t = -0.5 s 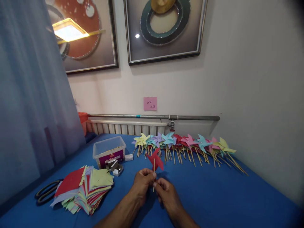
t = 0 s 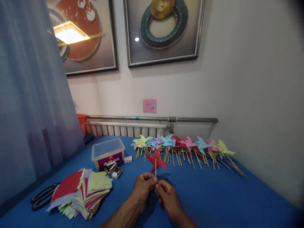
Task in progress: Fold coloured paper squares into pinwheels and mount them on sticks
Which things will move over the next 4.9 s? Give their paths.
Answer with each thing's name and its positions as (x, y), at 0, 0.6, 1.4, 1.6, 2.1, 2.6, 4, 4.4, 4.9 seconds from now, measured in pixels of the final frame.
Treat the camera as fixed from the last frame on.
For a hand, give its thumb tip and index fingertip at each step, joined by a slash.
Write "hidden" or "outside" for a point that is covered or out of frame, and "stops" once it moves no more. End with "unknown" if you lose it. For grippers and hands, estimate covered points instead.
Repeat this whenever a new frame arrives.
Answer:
red paper pinwheel on a stick: (156, 162) (154, 161) (158, 160) (181, 154) (227, 148) (212, 146) (162, 141) stops
left hand: (159, 177)/(155, 180) (159, 177)/(155, 180) (157, 176)/(152, 183) (155, 179)/(151, 185) (154, 183)/(153, 189) (154, 184)/(154, 190) (153, 183)/(154, 186) (126, 177)/(127, 180) (72, 187)/(68, 183)
right hand: (153, 181)/(157, 191) (154, 182)/(157, 188) (161, 184)/(161, 189) (183, 176)/(183, 180) (234, 168)/(230, 171) (217, 163)/(214, 166) (157, 172)/(156, 173) (155, 199)/(152, 196) (153, 199)/(152, 197)

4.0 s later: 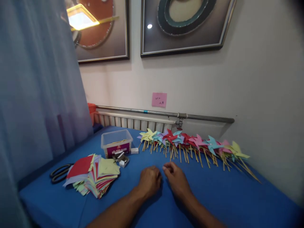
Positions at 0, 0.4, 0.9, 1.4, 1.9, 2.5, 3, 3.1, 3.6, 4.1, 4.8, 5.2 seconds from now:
red paper square: (81, 167) (81, 167) (85, 165) (78, 154) (163, 166) (166, 172) (168, 173) (168, 173) (168, 177) (169, 175) (167, 175) (169, 174)
left hand: (159, 176)/(160, 179) (133, 167)/(135, 170) (84, 169)/(81, 165) (75, 160)/(77, 158) (161, 162)/(157, 165) (164, 168)/(158, 170) (164, 169)/(159, 169) (164, 168)/(159, 168) (159, 168)/(162, 169) (161, 171)/(167, 173) (165, 172)/(162, 173) (144, 162)/(146, 164)
right hand: (164, 166)/(163, 167) (161, 191)/(159, 188) (160, 190)/(158, 188) (160, 189)/(158, 188) (178, 165)/(164, 165) (168, 169)/(165, 168) (166, 169)/(164, 169) (166, 170)/(165, 169) (165, 171)/(164, 171) (169, 167)/(165, 173) (165, 171)/(164, 170) (167, 170)/(167, 173)

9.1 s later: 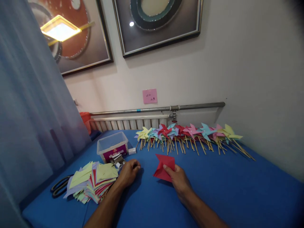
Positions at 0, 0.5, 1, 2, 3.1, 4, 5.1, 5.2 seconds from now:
red paper square: (164, 168) (163, 169) (160, 172) (158, 173) (157, 172) (158, 176) (157, 174) (160, 175)
left hand: (138, 167)/(140, 169) (145, 158)/(146, 160) (158, 167)/(152, 170) (157, 169)/(154, 170) (157, 169)/(155, 169) (157, 172)/(155, 172) (160, 169)/(155, 170) (159, 169)/(154, 170)
right hand: (162, 163)/(162, 164) (160, 165)/(159, 165) (158, 168)/(157, 167) (156, 168)/(156, 166) (160, 162)/(161, 163) (157, 168)/(160, 164) stops

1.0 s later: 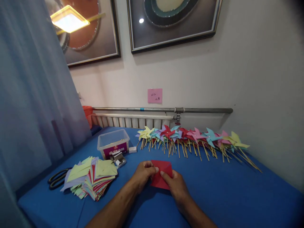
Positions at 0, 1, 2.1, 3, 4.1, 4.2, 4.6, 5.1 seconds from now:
right hand: (159, 170)/(158, 169) (158, 170)/(157, 168) (163, 164)/(163, 165) (159, 170)/(161, 166) (160, 168)/(162, 166) (159, 168)/(162, 166) stops

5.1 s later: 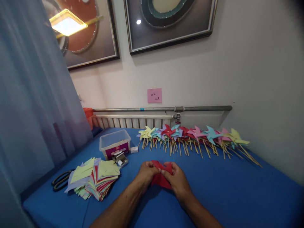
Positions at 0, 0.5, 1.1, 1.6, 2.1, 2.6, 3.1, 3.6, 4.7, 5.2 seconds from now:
red paper square: (161, 175) (157, 168) (158, 170) (159, 170) (159, 171) (158, 171) (159, 172) stops
left hand: (163, 170)/(160, 170) (154, 163)/(152, 165) (158, 165)/(155, 166) (157, 165)/(154, 167) (159, 166)/(155, 168) (159, 165)/(155, 167) (161, 168)/(158, 168) stops
right hand: (160, 168)/(163, 163) (163, 165)/(164, 165) (162, 165)/(160, 164) (164, 163)/(161, 163) (161, 163)/(161, 163) (162, 165)/(163, 158) (162, 165)/(164, 157) (160, 167)/(164, 157) (161, 169)/(163, 162) (160, 167)/(161, 162)

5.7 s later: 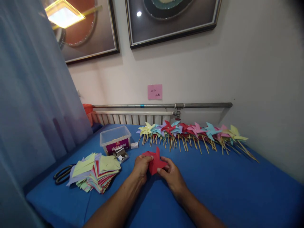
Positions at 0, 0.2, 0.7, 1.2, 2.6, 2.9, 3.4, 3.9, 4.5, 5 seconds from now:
red paper square: (156, 161) (152, 160) (156, 158) (157, 158) (159, 159) (159, 159) (161, 161) (163, 162) stops
left hand: (155, 156)/(152, 159) (153, 154)/(149, 158) (158, 157)/(155, 160) (159, 158)/(156, 162) (160, 159)/(156, 162) (161, 159)/(157, 164) (162, 160)/(158, 164) (164, 164)/(159, 166) (166, 166)/(160, 163) (165, 166)/(159, 163)
right hand: (157, 167)/(158, 156) (160, 173)/(154, 158) (161, 164)/(159, 166) (162, 164)/(161, 169) (162, 163)/(164, 171) (162, 162)/(164, 170) (161, 160)/(161, 155) (162, 162)/(164, 157) (162, 162)/(165, 159) (163, 162)/(165, 159)

